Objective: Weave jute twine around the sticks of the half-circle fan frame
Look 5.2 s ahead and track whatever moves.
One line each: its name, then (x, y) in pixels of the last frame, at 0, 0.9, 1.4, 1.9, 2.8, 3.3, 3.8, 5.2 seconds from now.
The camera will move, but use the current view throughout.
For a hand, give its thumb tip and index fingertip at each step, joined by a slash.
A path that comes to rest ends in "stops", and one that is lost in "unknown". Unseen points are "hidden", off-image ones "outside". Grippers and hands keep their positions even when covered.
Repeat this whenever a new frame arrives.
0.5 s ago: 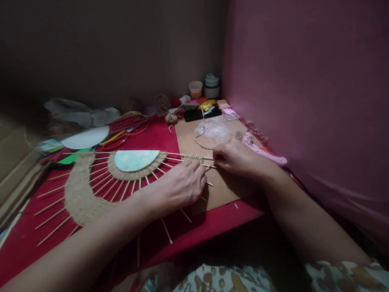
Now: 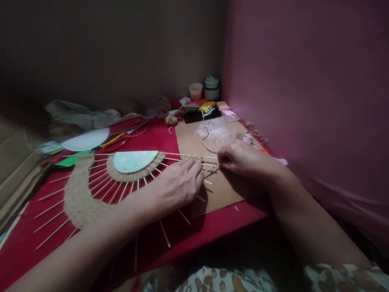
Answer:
half-circle stick fan frame with jute weave: (131, 183) (131, 187) (122, 182) (127, 184) (125, 189) (127, 187) (130, 186) (134, 191)
strand of jute twine: (217, 161) (207, 149) (211, 146) (210, 151) (188, 157) (180, 151) (171, 158) (193, 193)
left hand: (198, 178)/(197, 177) (199, 180)/(198, 179) (193, 170)/(190, 171) (197, 176)/(200, 171) (202, 169)/(199, 175) (178, 143)/(182, 153) (171, 163)/(175, 171) (191, 199)/(197, 200)
right hand: (226, 162)/(223, 167) (210, 153)/(208, 155) (211, 156)/(209, 158) (213, 158)/(207, 162) (192, 157)/(192, 161) (211, 154)/(208, 157) (206, 155)/(200, 157) (208, 164)/(204, 164)

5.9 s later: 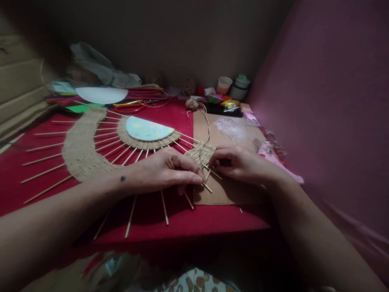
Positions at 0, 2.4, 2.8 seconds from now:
strand of jute twine: (205, 178) (180, 181) (183, 181)
left hand: (204, 181)/(206, 186) (181, 198)/(172, 202) (180, 196)/(181, 205)
right hand: (219, 168)/(210, 170) (214, 167)/(208, 171) (194, 187)/(187, 193)

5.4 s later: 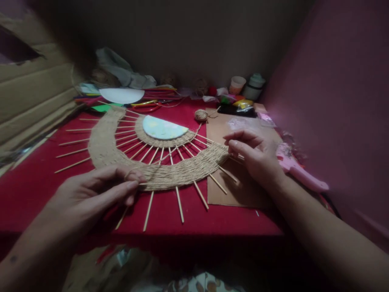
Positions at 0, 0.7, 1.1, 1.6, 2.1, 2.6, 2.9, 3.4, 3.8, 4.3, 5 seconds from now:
half-circle stick fan frame with jute weave: (158, 155) (150, 160) (152, 161) (154, 162) (155, 163) (151, 163) (151, 161) (150, 163) (150, 165) (147, 167) (142, 164)
strand of jute twine: (148, 180) (138, 186) (138, 207) (134, 219) (138, 229) (125, 198) (105, 188) (79, 200) (76, 222) (74, 214) (83, 165)
left hand: (139, 184)/(137, 184) (135, 193)/(138, 190) (125, 213)/(125, 221) (124, 234)/(129, 241) (122, 247)/(132, 248) (116, 198)/(122, 203) (100, 189)/(103, 193) (71, 201)/(69, 206) (63, 226)/(66, 232) (65, 215)/(74, 219) (78, 171)/(85, 172)
right hand: (228, 145)/(225, 141) (170, 186)/(163, 191) (167, 196)/(166, 199) (155, 203)/(156, 202) (157, 201)/(156, 200) (167, 181)/(153, 181) (167, 181)/(159, 182) (157, 183)/(150, 187) (108, 200)/(120, 199) (110, 197)/(122, 198) (116, 186)/(101, 184)

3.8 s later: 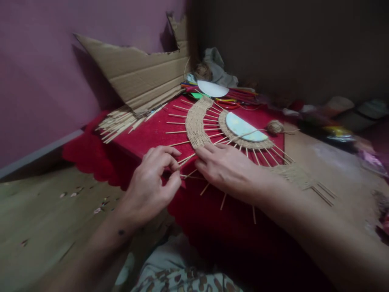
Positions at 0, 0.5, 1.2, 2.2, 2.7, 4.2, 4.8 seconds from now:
half-circle stick fan frame with jute weave: (237, 154) (236, 155) (236, 150) (232, 145) (233, 148) stops
strand of jute twine: (182, 171) (182, 165) (189, 133) (183, 130) (179, 132) (189, 129) (188, 130)
left hand: (176, 170)/(177, 175) (177, 163)/(181, 168) (186, 136)/(187, 139) (177, 132)/(180, 134) (173, 134)/(178, 132) (183, 128)/(184, 132) (182, 127)/(182, 132)
right hand: (199, 167)/(201, 169) (203, 165)/(203, 170) (209, 158)/(198, 152) (200, 151)/(194, 153) (189, 140)/(189, 145) (205, 131)/(200, 123) (203, 134)/(204, 138)

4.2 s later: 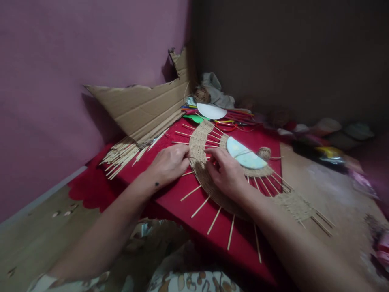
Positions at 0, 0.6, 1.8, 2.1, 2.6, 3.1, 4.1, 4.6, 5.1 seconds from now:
small ball of jute twine: (265, 153) (265, 153) (235, 136) (199, 152) (228, 133) (287, 128) (272, 137) stops
strand of jute twine: (193, 158) (191, 158) (208, 161) (198, 162) (202, 155) (213, 156) (182, 140) (177, 145) (173, 145)
left hand: (187, 157)/(188, 160) (186, 157)/(186, 160) (186, 158)/(186, 161) (186, 158)/(186, 160) (185, 159)/(186, 161) (185, 159)/(186, 162) (176, 142)/(179, 144) (173, 146)/(173, 148) (170, 147)/(171, 148)
right hand: (209, 162)/(203, 152) (206, 162)/(207, 165) (273, 115)/(268, 117) (226, 131)/(226, 118) (228, 125)/(220, 128) (321, 109)/(319, 104) (196, 161)/(190, 161) (187, 148)/(185, 149) (188, 147)/(187, 149)

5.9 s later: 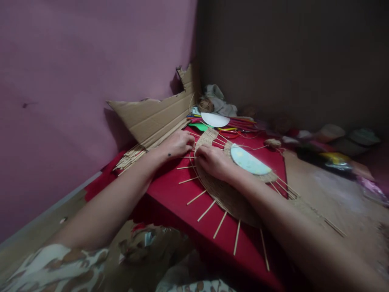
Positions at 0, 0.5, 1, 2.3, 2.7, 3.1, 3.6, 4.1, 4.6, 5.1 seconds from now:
half-circle stick fan frame with jute weave: (241, 185) (242, 184) (241, 182) (250, 172) (251, 171) (253, 176) (253, 174) (253, 174) (253, 175) (253, 178)
strand of jute twine: (195, 146) (197, 151) (197, 144) (205, 153) (206, 155) (207, 156) (207, 152) (207, 151) (205, 151) (210, 159)
left hand: (191, 148)/(192, 151) (194, 147)/(196, 149) (196, 146)/(193, 148) (207, 152)/(201, 154) (209, 153)/(202, 154) (207, 155)/(204, 155) (207, 153)/(204, 154) (206, 153)/(203, 155) (205, 152)/(203, 153) (210, 162)/(207, 164)
right hand: (200, 156)/(196, 157) (235, 222)/(230, 189) (240, 219)/(228, 188) (250, 197)/(249, 173) (250, 196)/(248, 172) (290, 171)/(285, 162) (261, 183)/(262, 168) (262, 186)/(261, 174) (265, 184)/(263, 173) (273, 179)/(274, 173)

